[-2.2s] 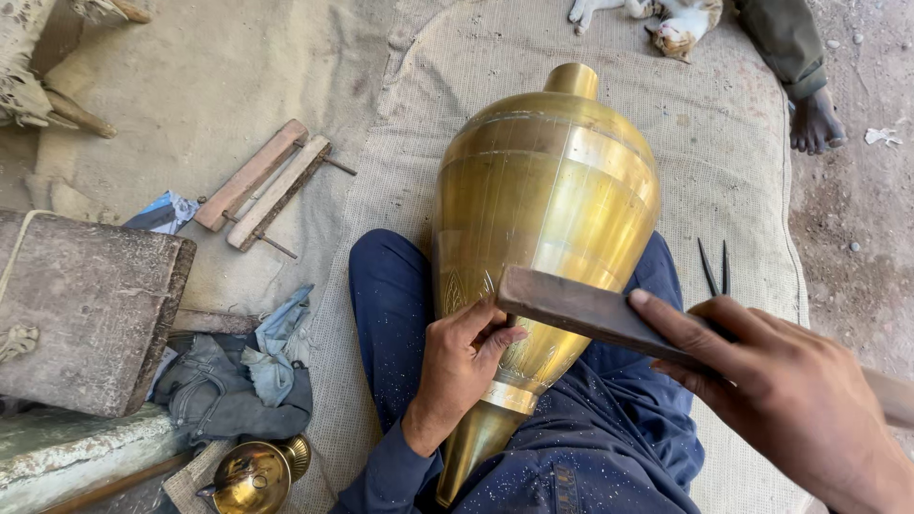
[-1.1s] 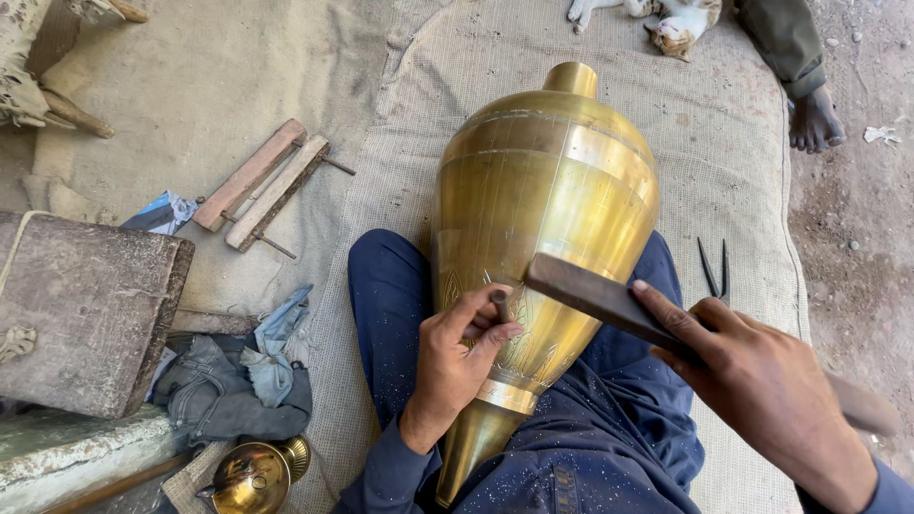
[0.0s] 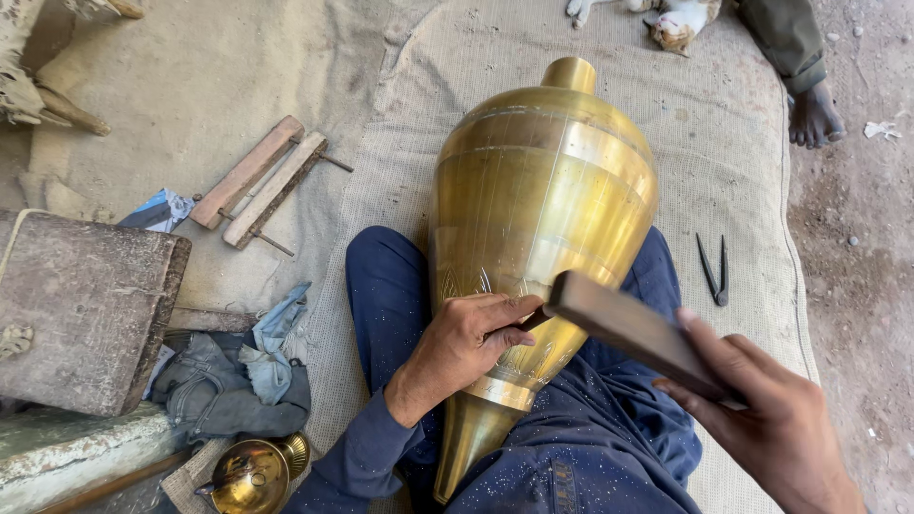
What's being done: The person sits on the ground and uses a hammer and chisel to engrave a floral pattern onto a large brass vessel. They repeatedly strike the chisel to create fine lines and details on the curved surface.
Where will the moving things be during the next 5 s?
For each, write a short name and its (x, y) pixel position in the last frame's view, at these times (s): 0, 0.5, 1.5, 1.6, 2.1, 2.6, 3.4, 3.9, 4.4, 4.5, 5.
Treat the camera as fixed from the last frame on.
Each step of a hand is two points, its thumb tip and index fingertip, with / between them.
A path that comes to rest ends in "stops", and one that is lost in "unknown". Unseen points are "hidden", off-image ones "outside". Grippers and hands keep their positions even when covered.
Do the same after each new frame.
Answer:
dark wooden mallet bar: (683, 360) (738, 355) (661, 308) (653, 291) (698, 349) (665, 389) (674, 395) (676, 377) (685, 300) (687, 312) (651, 296)
small metal chisel: (530, 321) (530, 323) (490, 303) (491, 298) (537, 300) (555, 297) (555, 319) (556, 318) (513, 286) (501, 290) (446, 270)
left hand: (533, 340)/(544, 299) (533, 344)/(543, 307) (512, 303)/(495, 293) (511, 310)/(480, 265) (539, 321)/(552, 272) (551, 314)/(582, 290) (540, 333)/(580, 308) (540, 333)/(578, 308) (521, 309)/(519, 266) (519, 307)/(509, 279) (477, 304)/(457, 290)
right hand: (658, 389)/(679, 307) (690, 398)/(722, 313) (638, 345)/(599, 266) (653, 341)/(605, 270) (685, 386)/(679, 299) (639, 412)/(677, 355) (646, 398)/(695, 346) (649, 394)/(691, 337) (655, 353)/(660, 264) (651, 344)/(636, 259) (653, 336)/(591, 255)

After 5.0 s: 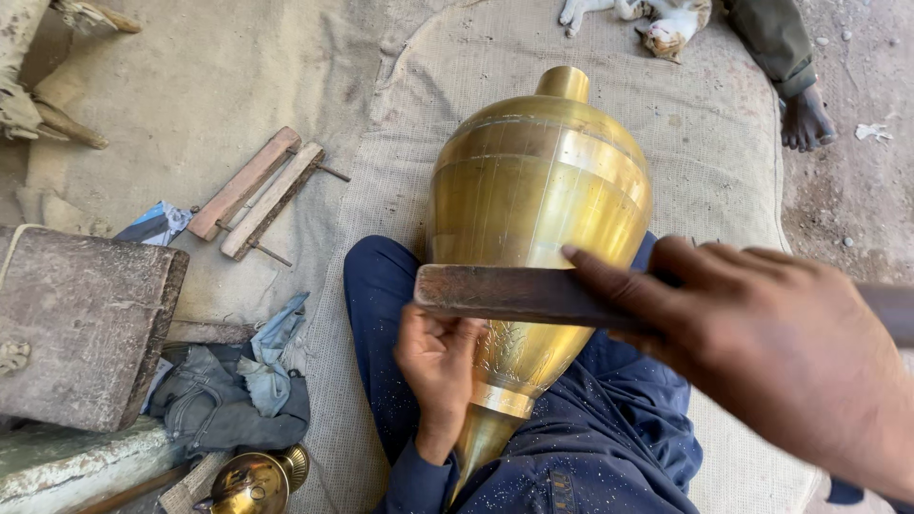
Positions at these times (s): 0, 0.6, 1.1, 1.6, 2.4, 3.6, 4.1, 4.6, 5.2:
large brass vessel: (531, 247) (531, 247) (528, 248) (514, 232) stops
dark wooden mallet bar: (650, 303) hidden hidden hidden (669, 326) stops
small metal chisel: (444, 279) (395, 262) (396, 254) (404, 249) (557, 301) (573, 287) (574, 285) (576, 296) (581, 318)
left hand: (476, 312)/(456, 298) (408, 256)/(393, 242) (408, 252)/(396, 237) (410, 257)/(395, 239) (546, 317)/(524, 282) (553, 375)/(486, 253) stops
right hand: (652, 343)/(589, 262) (669, 377)/(680, 363) (654, 200)/(619, 182) (621, 153)/(627, 135) (554, 309)/(544, 290) (553, 291)/(564, 274) (552, 292)/(562, 274) (555, 299)/(568, 284) (556, 316)/(574, 304)

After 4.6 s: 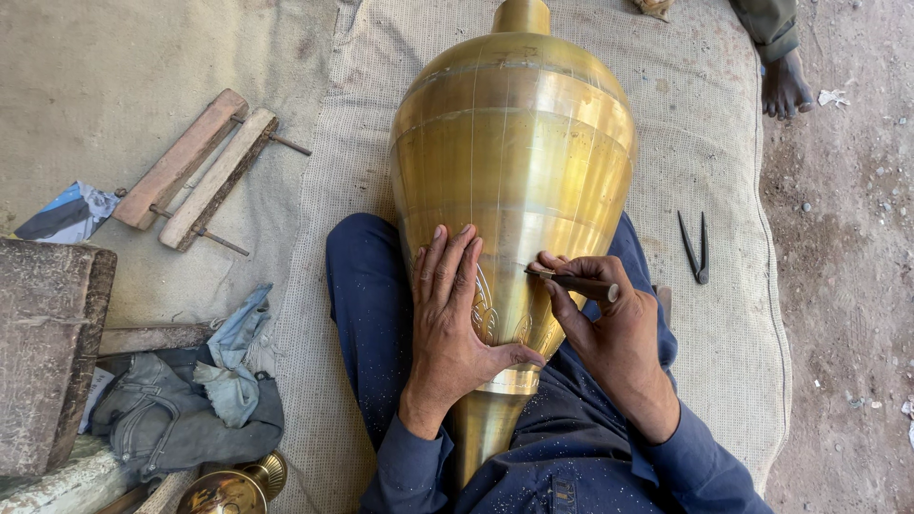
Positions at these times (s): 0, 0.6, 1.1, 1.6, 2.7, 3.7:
small metal chisel: (573, 283) (578, 305) (579, 319) (576, 333) (565, 297) (555, 310)
right hand: (550, 286)/(565, 270) (551, 304)/(570, 292) (553, 316)/(573, 303) (554, 328)/(571, 319) (539, 279)/(546, 279) (522, 299)/(536, 299)

